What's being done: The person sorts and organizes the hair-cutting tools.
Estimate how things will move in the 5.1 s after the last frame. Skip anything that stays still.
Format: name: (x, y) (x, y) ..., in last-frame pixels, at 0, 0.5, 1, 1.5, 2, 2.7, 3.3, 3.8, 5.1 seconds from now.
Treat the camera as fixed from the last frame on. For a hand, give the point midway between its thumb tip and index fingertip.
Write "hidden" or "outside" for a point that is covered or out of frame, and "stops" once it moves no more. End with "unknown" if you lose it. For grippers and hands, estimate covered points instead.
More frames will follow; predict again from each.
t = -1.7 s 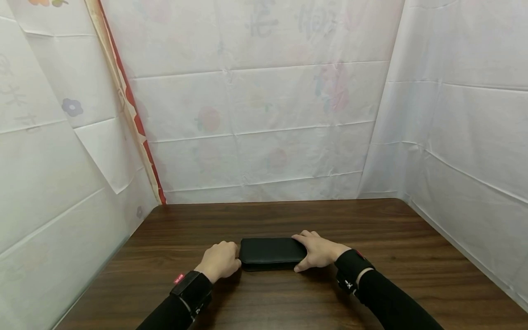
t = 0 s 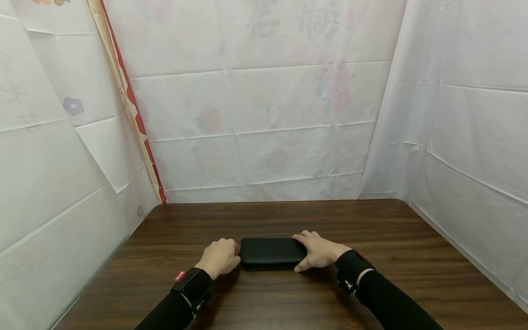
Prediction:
left hand: (229, 259) (228, 255) (229, 254) (229, 253) (229, 252) (229, 251) (229, 250) stops

